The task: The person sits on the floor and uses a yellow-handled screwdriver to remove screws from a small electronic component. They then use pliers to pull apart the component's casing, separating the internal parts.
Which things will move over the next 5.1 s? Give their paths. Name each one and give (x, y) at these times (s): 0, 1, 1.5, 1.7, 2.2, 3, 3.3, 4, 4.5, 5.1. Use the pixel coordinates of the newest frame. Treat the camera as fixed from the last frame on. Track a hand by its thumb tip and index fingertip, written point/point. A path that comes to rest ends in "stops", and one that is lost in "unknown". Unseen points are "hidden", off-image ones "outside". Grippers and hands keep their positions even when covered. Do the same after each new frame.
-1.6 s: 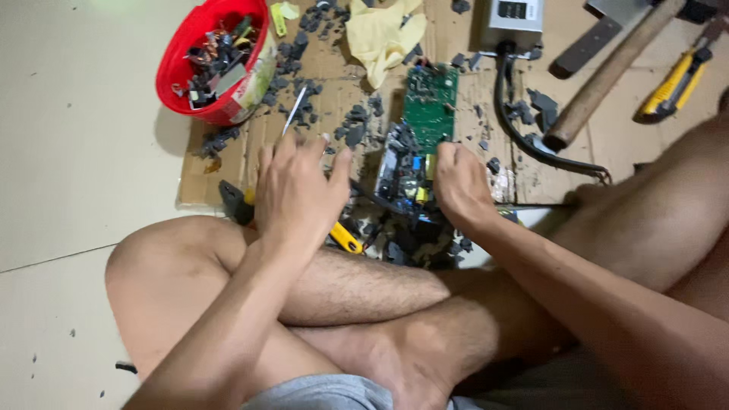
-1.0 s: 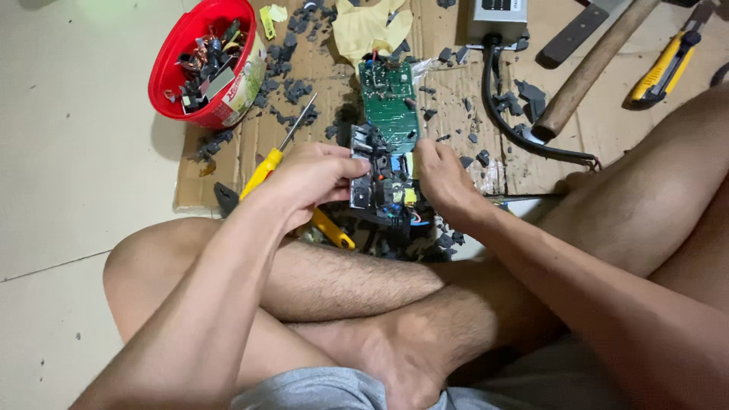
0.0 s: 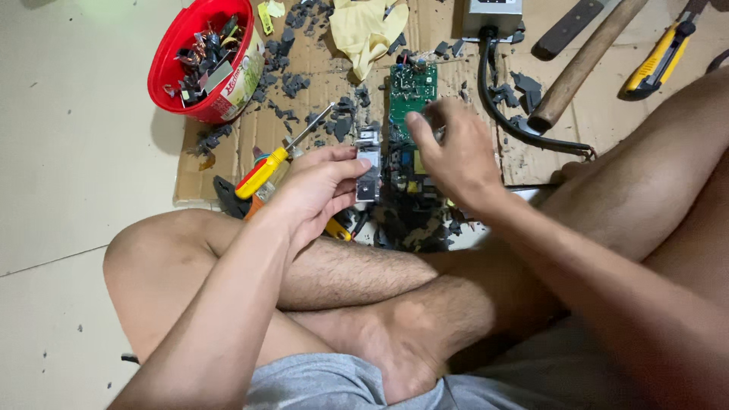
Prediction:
green circuit board with cable: (412, 131) (412, 131) (412, 131) (412, 131) (424, 130) (423, 135) (423, 135) (418, 132) (361, 118) (364, 117)
small metal heat sink component: (368, 165) (413, 222) (394, 189) (388, 194) (389, 184) (413, 191) (413, 193) (443, 195) (418, 168) (414, 182)
amber-handled screwdriver with taped neck: hidden hidden (297, 152) (309, 164) (293, 148) (381, 185) (371, 185) (348, 189) (361, 174) (385, 188)
left hand: (371, 162)/(364, 154) (327, 184)/(316, 156) (293, 171)/(295, 150) (317, 179)/(305, 169) (306, 175)/(317, 161) (364, 176)/(372, 177) (355, 173)/(376, 184) (346, 175)/(355, 180) (354, 190)/(355, 184) (386, 188)/(389, 184)
right hand: (408, 116)/(424, 118) (371, 204)/(372, 218) (380, 196)/(382, 195) (384, 205)/(382, 192) (393, 192)/(392, 179) (377, 155)/(386, 185) (376, 159)/(385, 185) (432, 169)/(440, 173) (413, 161)/(406, 156) (406, 177)/(408, 190)

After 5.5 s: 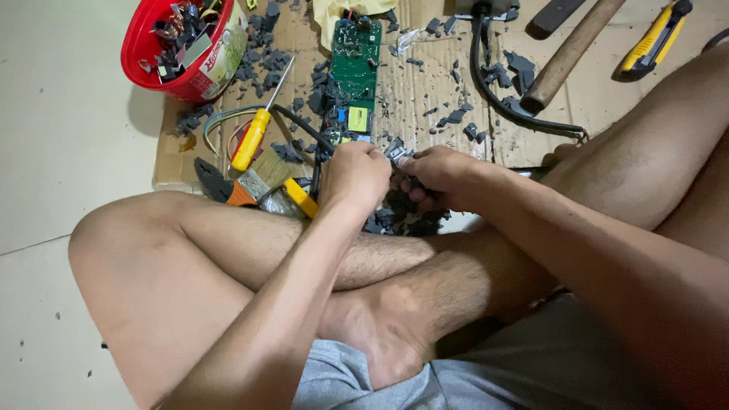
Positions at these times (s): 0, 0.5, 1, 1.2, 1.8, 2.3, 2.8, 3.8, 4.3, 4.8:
small metal heat sink component: (406, 164) (404, 163) (404, 164) (404, 164) (413, 162) (411, 140) (400, 143) stops
amber-handled screwdriver with taped neck: (379, 154) (381, 162) (383, 162) (380, 157) (380, 154) (366, 163) (364, 165) (365, 159) (373, 160) (372, 158)
left hand: (374, 153)/(385, 156) (383, 173)/(382, 166) (376, 166)/(377, 163) (372, 163)/(378, 163) (385, 167)/(393, 169) (365, 170)/(366, 166) (362, 174)/(364, 162) (365, 164)/(368, 160) stops
right hand: (400, 162)/(399, 175) (401, 160)/(410, 165) (399, 163)/(402, 173) (401, 163)/(398, 179) (402, 159)/(409, 183) (411, 134)/(409, 133) (391, 155)/(400, 135) (396, 147)/(394, 129) (396, 149)/(396, 134) (395, 149)/(395, 135)

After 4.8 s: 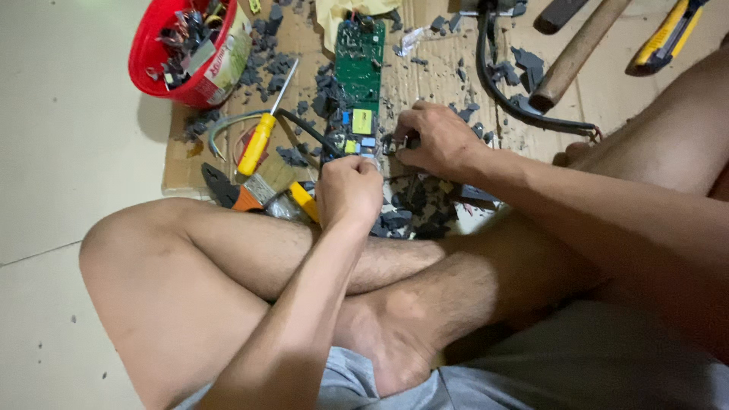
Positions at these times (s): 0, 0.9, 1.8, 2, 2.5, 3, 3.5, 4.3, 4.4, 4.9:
small metal heat sink component: (402, 141) (409, 136) (393, 171) (401, 151) (410, 164) (419, 145) (419, 152) (404, 164) (404, 168) (411, 171)
amber-handled screwdriver with taped neck: (376, 161) (376, 170) (370, 215) (374, 206) stops
yellow-handled knife: (296, 189) (296, 189) (296, 189) hidden hidden hidden (302, 193) (334, 173) (353, 168) (350, 171)
left hand: (365, 164)/(372, 164) (372, 179)/(369, 163) (374, 172)/(384, 176) (344, 158)/(331, 153) (331, 163)/(330, 157) (320, 197)/(294, 174) (323, 194)/(308, 184) (336, 180)/(337, 174) (352, 177)/(364, 177) (348, 172)/(355, 162)
right hand: (399, 151)/(399, 137) (408, 149)/(406, 125) (394, 164)/(390, 169) (404, 148)/(398, 150) (400, 133)/(396, 140) (429, 119)/(403, 122) (409, 123)/(393, 129) (389, 158)/(383, 166) (387, 158)/(384, 163) (382, 163)/(387, 166)

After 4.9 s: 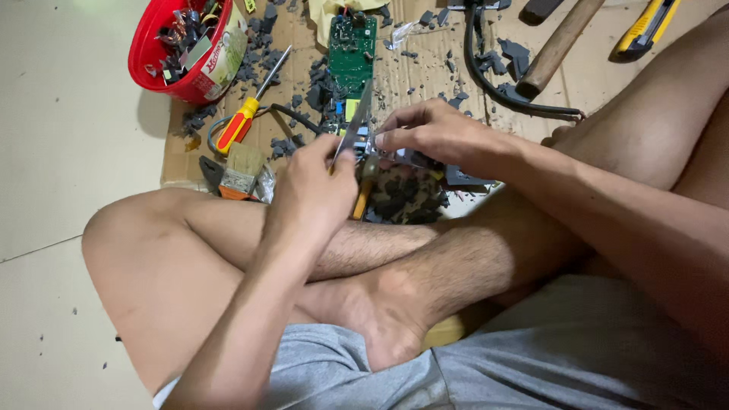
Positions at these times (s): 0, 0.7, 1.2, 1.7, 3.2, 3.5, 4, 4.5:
yellow-handled knife: (341, 153) (357, 181) (358, 184) (364, 161) (358, 184) (355, 185) (356, 185) (363, 187)
left hand: (338, 153)/(346, 145) (368, 154)/(367, 143) (371, 159)/(364, 142) (371, 163)/(363, 141) (372, 159)/(365, 142) (370, 159)/(364, 142) (368, 160)/(365, 144) (380, 160)/(373, 145)
right hand: (372, 145)/(378, 150) (376, 141)/(379, 146) (368, 143)/(374, 150) (362, 141)/(363, 148) (374, 132)/(373, 140) (377, 138)/(373, 142) (377, 134)/(374, 146) (387, 137)/(381, 149)

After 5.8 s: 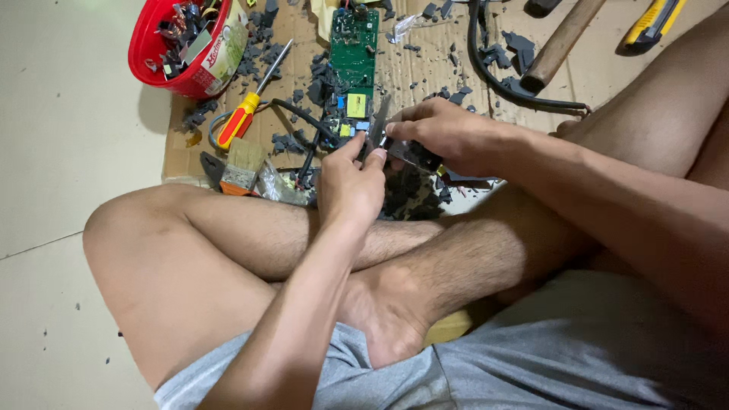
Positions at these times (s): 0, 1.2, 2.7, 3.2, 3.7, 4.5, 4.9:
small metal heat sink component: (411, 153) (407, 146) (419, 122) (412, 140) stops
yellow-handled knife: (367, 154) (341, 179) (315, 173) (322, 184) stops
left hand: (381, 155)/(365, 136) (344, 146)/(357, 148) (352, 150)/(337, 158) (368, 158)/(341, 170) (371, 159)/(345, 169) stops
right hand: (384, 126)/(381, 139) (378, 128)/(377, 135) (432, 137)/(413, 109) (412, 156)/(402, 137) stops

